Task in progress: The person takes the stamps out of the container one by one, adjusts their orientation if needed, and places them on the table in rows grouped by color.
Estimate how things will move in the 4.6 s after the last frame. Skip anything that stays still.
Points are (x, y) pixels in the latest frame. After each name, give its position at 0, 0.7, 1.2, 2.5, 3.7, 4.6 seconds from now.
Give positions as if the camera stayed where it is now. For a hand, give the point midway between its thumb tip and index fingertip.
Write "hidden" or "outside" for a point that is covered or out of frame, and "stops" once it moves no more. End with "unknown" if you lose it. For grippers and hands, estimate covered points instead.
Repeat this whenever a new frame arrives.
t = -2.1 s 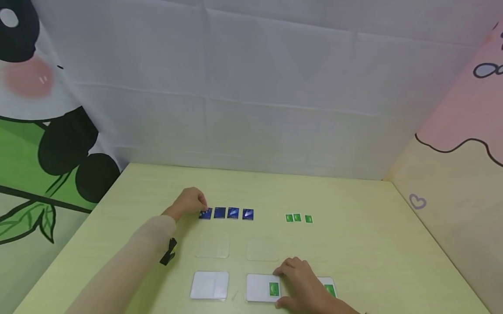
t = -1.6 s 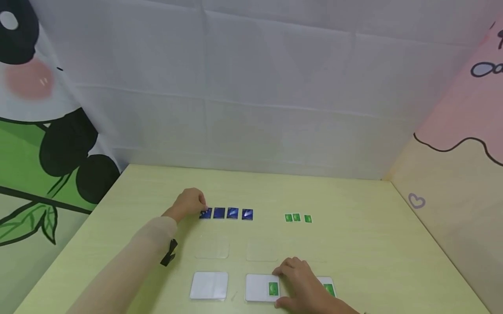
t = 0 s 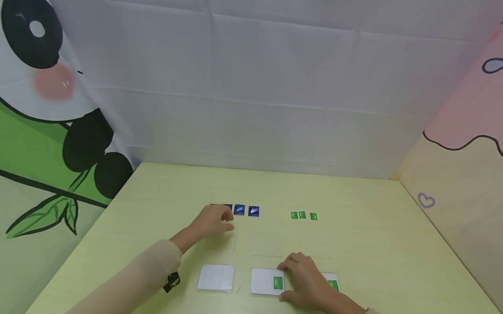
left hand: (226, 224) (242, 244) (251, 255) (264, 273) (268, 277) (269, 276)

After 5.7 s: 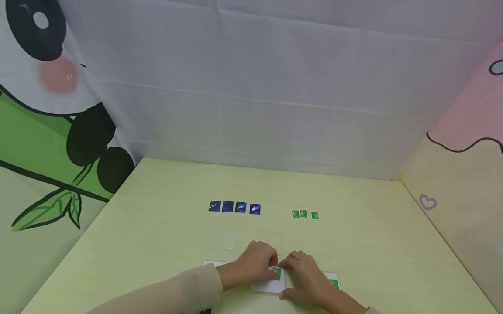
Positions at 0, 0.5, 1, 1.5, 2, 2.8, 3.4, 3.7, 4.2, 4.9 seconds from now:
green stamp: (276, 274) (274, 273) (271, 272) (272, 265) (272, 260) (274, 252) (278, 238) (279, 232) (281, 223) (282, 219)
left hand: (269, 272) (266, 270) (263, 265) (263, 260) (264, 255) (267, 246) (270, 232) (272, 226) (273, 217) (274, 214)

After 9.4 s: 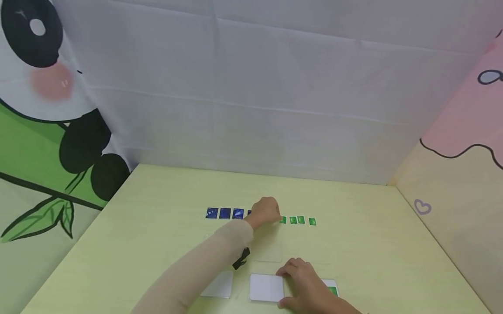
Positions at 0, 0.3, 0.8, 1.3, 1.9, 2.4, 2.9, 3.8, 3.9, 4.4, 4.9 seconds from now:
left hand: (272, 219) (272, 222) (274, 227) (271, 237) (268, 256) (267, 266) (263, 276) (261, 289) (260, 288) (261, 289) (264, 285)
right hand: (270, 288) (270, 288) (270, 288) (271, 290) (270, 291) (270, 291) (269, 291) (270, 290) (270, 290) (273, 289) (281, 289)

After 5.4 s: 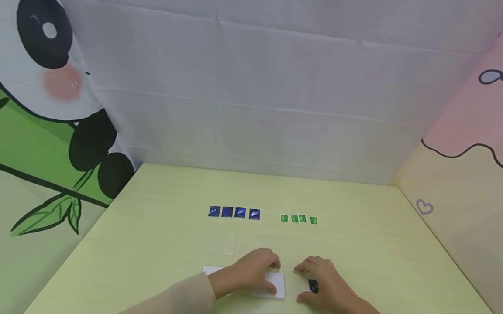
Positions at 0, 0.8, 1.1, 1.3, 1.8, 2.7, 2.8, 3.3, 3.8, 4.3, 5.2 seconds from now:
left hand: (270, 280) (280, 281) (282, 281) (285, 280) (291, 279) (300, 279) (301, 279) (305, 281) (306, 283) stops
right hand: (287, 283) (295, 286) (299, 287) (303, 288) (309, 290) (315, 289) (315, 289) (318, 288) stops

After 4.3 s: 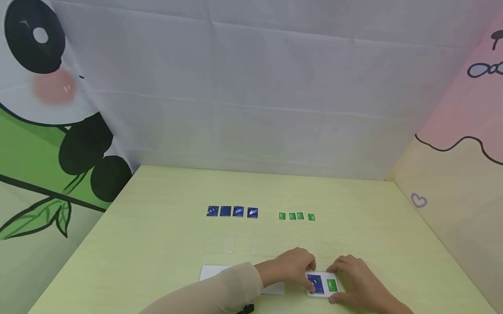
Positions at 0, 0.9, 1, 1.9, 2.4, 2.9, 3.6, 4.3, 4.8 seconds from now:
blue stamp: (315, 283) (317, 283) (316, 282) (314, 280) (312, 279) (311, 277) (310, 273) (308, 272) (307, 269)
left hand: (306, 280) (308, 281) (307, 280) (305, 278) (303, 277) (301, 276) (300, 267) (297, 267) (296, 264)

